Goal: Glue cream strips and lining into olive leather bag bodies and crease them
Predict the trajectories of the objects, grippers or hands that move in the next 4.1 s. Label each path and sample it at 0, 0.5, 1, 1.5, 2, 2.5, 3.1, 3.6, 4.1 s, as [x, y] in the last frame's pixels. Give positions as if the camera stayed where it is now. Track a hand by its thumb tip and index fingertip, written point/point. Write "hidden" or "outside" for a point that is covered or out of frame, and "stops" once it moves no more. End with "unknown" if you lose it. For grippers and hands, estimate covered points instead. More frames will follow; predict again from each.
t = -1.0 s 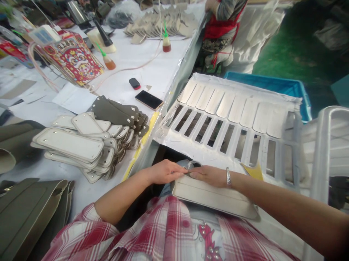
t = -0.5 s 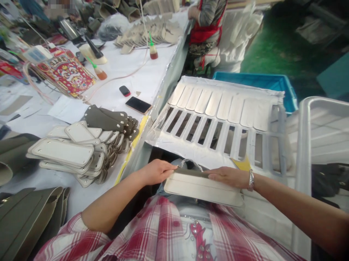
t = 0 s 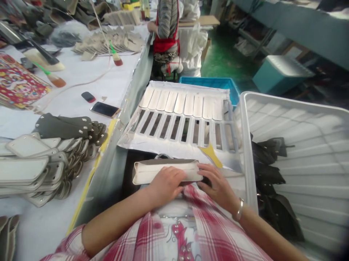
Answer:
olive leather bag body with cream base strip: [166, 173] [168, 172] [168, 170] [168, 169] [167, 169] [165, 168] [164, 169] [160, 169] [164, 170]
left hand: [183, 189]/[187, 179] [184, 184]/[185, 185] [184, 178]/[184, 178] [169, 182]/[167, 181] [166, 177]/[165, 178] [152, 183]/[151, 180] [144, 178]/[143, 174] [132, 176]/[132, 178] [129, 177]/[133, 168]
right hand: [201, 182]/[198, 175] [200, 182]/[197, 183] [194, 177]/[201, 184] [189, 176]/[187, 189] [175, 177]/[174, 188] [169, 177]/[163, 186] [156, 177]/[149, 189] [142, 177]/[136, 190] [130, 183]/[125, 201]

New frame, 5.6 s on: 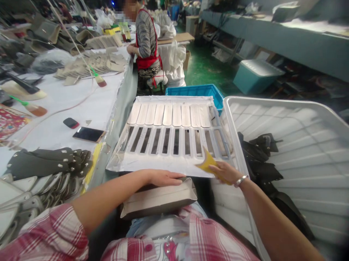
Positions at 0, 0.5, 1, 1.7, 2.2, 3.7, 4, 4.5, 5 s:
olive leather bag body with cream base strip: [159, 197] [159, 192] [158, 196] [158, 199] hidden [156, 201] [154, 200] [152, 198] [150, 196]
yellow plastic creasing tool: [210, 164] [196, 178] [195, 177] [198, 187] [217, 182] [208, 206] [203, 204] [201, 204] [196, 203]
left hand: [180, 186]/[186, 177] [182, 181]/[194, 177] [182, 167]/[182, 182] [186, 180]/[192, 182] unknown
right hand: [207, 167]/[209, 172] [187, 166]/[193, 173] [182, 168]/[189, 172] [186, 175]/[191, 181] [206, 168]/[212, 184] [201, 205]/[201, 204] [198, 203]/[197, 203] [194, 200]/[194, 200] [193, 199]/[193, 201]

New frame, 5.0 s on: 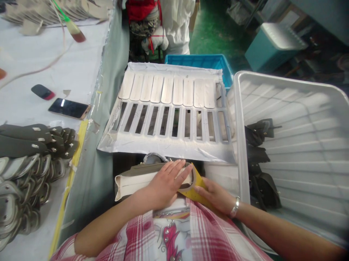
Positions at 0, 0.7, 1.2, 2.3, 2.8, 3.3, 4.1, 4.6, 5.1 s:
olive leather bag body with cream base strip: [148, 182] [148, 182] [146, 185] [151, 185] [150, 183] [143, 190] [146, 192] [150, 188] [154, 184]
yellow plastic creasing tool: [196, 189] [194, 192] [220, 210] [213, 153] [211, 147] [187, 150] [127, 165] [118, 170] [124, 172]
left hand: [177, 189]/[192, 167] [173, 188]/[190, 165] [176, 194]/[187, 170] [190, 193]/[188, 168] [191, 195]/[187, 169] [181, 207]/[176, 177] [94, 190]/[120, 176] unknown
right hand: [194, 186]/[193, 186] [191, 186]/[189, 185] [211, 196]/[206, 192] [205, 147]/[200, 147] [200, 143]/[195, 141] [181, 146]/[178, 152] [108, 165]/[127, 161] [96, 181]/[113, 169] [103, 179]/[119, 170]

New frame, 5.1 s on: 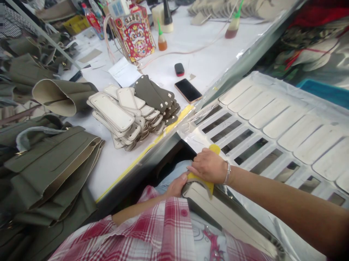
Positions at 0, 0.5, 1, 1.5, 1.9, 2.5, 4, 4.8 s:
olive leather bag body with cream base strip: [228, 218] [231, 224] [221, 217] [222, 216] [225, 225] [226, 230] [236, 225] [240, 235]
yellow plastic creasing tool: [204, 176] [215, 192] [260, 255] outside outside [180, 223] [188, 217] hidden
left hand: [184, 174]/[192, 170] [198, 176]/[203, 168] [195, 179]/[202, 177] [201, 184]/[204, 180] [190, 181]/[199, 178] [178, 169]/[199, 181] [204, 181]/[201, 174] [217, 192]/[209, 183]
right hand: [187, 167]/[196, 169] [204, 174]/[208, 178] [260, 239]/[257, 246] outside/[225, 254] outside/[209, 243] [180, 217]/[177, 217] [185, 199]/[179, 204] unknown

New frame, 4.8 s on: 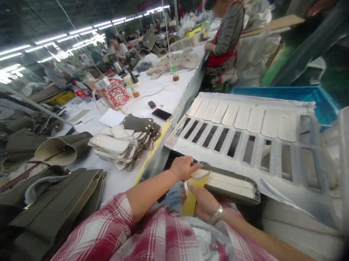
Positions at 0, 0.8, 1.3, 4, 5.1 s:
olive leather bag body with cream base strip: [224, 184] [220, 177] [222, 175] [228, 183] hidden
yellow plastic creasing tool: hidden hidden [279, 157] [294, 186] hidden
left hand: [199, 163]/[195, 163] [183, 168]/[186, 161] [186, 167]/[188, 159] [185, 164]/[189, 162] [124, 146]/[122, 141]

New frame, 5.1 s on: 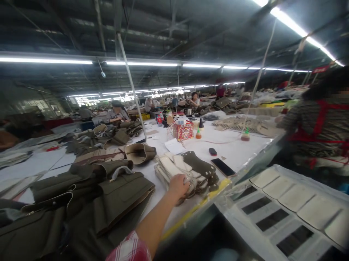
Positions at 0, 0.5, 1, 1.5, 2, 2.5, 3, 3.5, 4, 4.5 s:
olive leather base panel with metal studs: [179, 174] [164, 164] [224, 228] outside outside outside outside outside outside outside
left hand: [189, 183]/[188, 178] [156, 162]/[160, 162] [195, 226]/[200, 221] outside outside outside outside outside outside outside

